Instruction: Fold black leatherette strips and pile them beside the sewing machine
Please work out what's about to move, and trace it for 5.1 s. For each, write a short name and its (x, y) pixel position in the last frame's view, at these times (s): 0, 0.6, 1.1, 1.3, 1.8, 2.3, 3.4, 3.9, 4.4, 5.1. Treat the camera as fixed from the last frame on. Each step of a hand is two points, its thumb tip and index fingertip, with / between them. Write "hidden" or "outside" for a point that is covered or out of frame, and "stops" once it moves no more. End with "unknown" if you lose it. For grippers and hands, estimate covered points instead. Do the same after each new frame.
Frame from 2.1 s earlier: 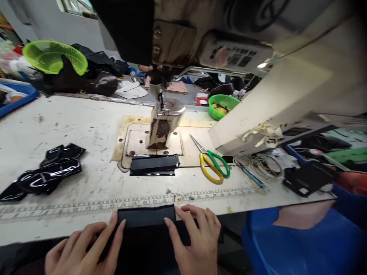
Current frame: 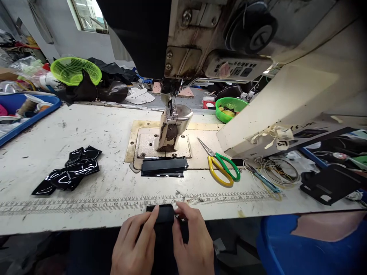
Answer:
black leatherette strip: (161, 213) (161, 211) (161, 211) (160, 211) (160, 212) (159, 212) (160, 216) (162, 214) (72, 167) (76, 164)
black leatherette strip: (164, 164) (164, 164) (164, 164) (164, 164) (164, 164) (164, 164) (164, 164) (164, 164) (164, 164) (164, 181)
stack of black leatherette strips: (163, 170) (163, 170) (163, 170) (163, 170) (163, 170) (163, 170) (163, 170) (163, 170) (163, 170) (163, 188)
left hand: (147, 226)/(157, 210) (146, 226)/(157, 208) (146, 235)/(159, 218) (145, 235)/(158, 217) (148, 238)/(158, 217) (146, 238)/(160, 218) (151, 240)/(160, 218) (158, 222)/(164, 211) (84, 180)/(84, 162) (150, 185)/(152, 171)
right hand: (182, 217)/(174, 205) (180, 226)/(165, 208) (174, 223)/(162, 211) (173, 223)/(162, 211) (172, 222)/(162, 211) (173, 229)/(160, 213) (189, 242)/(174, 214) (177, 225)/(161, 216) unknown

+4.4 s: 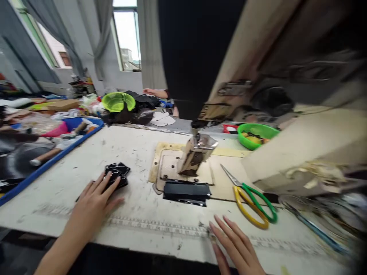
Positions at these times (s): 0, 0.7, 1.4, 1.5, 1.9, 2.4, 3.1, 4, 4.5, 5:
black leatherette strip: (186, 189) (187, 209) (185, 208) (184, 208) (185, 206) (183, 208) (183, 211) (182, 211) (185, 212) (187, 212)
stack of black leatherette strips: (185, 196) (188, 217) (184, 221) stops
left hand: (117, 195)/(119, 179) (175, 211)/(176, 195) (171, 205)/(169, 202) (172, 206)/(169, 205) (177, 200)/(171, 203) (173, 205)/(169, 204) (172, 209)/(167, 207) (173, 209)/(166, 205) (170, 209)/(170, 203) (173, 219)/(184, 206)

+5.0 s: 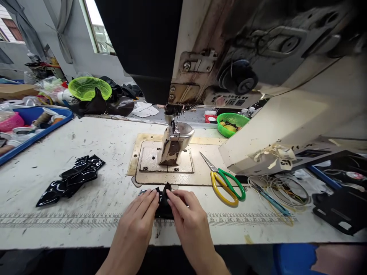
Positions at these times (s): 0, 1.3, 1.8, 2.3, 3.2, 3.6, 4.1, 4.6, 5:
black leatherette strip: (163, 200) (161, 204) (164, 203) (75, 187) (81, 190) stops
left hand: (149, 209)/(161, 195) (145, 211)/(162, 199) (156, 208)/(164, 199) (91, 197)/(95, 179) (146, 197)/(154, 184) (153, 205)/(163, 189) (145, 203)/(159, 195) stops
right hand: (175, 201)/(165, 190) (177, 209)/(161, 199) (182, 206)/(174, 191) (185, 206)/(180, 195) (180, 204)/(169, 189) (171, 205)/(159, 191) (178, 204)/(164, 195) (178, 204)/(161, 194) (177, 204)/(160, 191)

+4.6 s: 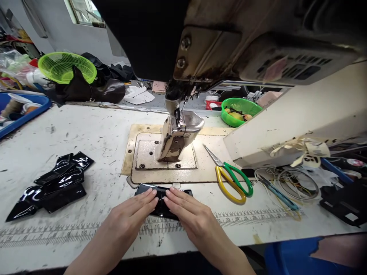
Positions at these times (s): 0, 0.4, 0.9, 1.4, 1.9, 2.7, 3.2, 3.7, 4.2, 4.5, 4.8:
black leatherette strip: (161, 201) (160, 200) (161, 200) (162, 203) (159, 202) (126, 204) (147, 268) outside outside outside outside
left hand: (142, 209)/(158, 200) (141, 208)/(160, 198) (141, 210)/(161, 200) (150, 220)/(164, 200) (152, 208)/(159, 190) (118, 220)/(119, 188) outside/(129, 245) outside outside outside outside
right hand: (181, 208)/(162, 199) (180, 208)/(161, 197) (182, 208)/(161, 199) (170, 220)/(157, 198) (199, 220)/(187, 201) (194, 223)/(178, 210) (160, 266)/(153, 233) outside/(157, 259) outside outside outside

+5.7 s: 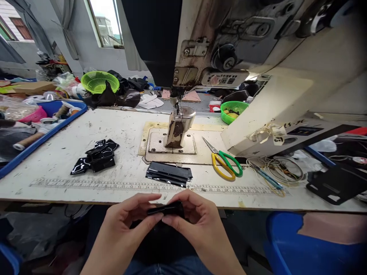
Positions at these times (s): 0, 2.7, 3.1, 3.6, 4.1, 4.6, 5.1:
black leatherette strip: (165, 209) (97, 152) stops
left hand: (161, 212)/(160, 198) (98, 146)/(97, 143) (161, 171)/(163, 165) (159, 171)/(160, 171) (161, 165)/(161, 159) (163, 172)/(172, 158) (157, 174)/(170, 163)
right hand: (161, 219)/(168, 207) (191, 185)/(187, 174) (187, 175)/(187, 166) (187, 171)/(188, 170) (183, 168)/(178, 161) (183, 169)/(173, 161) (184, 171)/(173, 162)

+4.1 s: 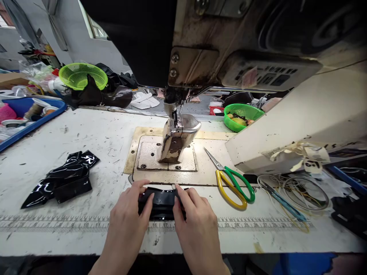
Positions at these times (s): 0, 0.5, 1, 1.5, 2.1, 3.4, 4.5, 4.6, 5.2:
black leatherette strip: (163, 198) (166, 196) (165, 195) (164, 196) (163, 197) (164, 198) (93, 174) stops
left hand: (150, 195)/(150, 184) (152, 203)/(166, 183) (145, 205)/(163, 191) (141, 206)/(164, 194) (142, 205)/(163, 194) (156, 198)/(158, 184) (141, 203)/(146, 197) (145, 204)/(155, 191) (152, 206)/(160, 191)
right hand: (180, 197)/(174, 185) (180, 201)/(167, 189) (182, 202)/(166, 191) (185, 203)/(165, 194) (184, 203)/(163, 191) (194, 213)/(178, 195) (186, 202)/(176, 201) (182, 206)/(168, 192) (171, 207)/(162, 201)

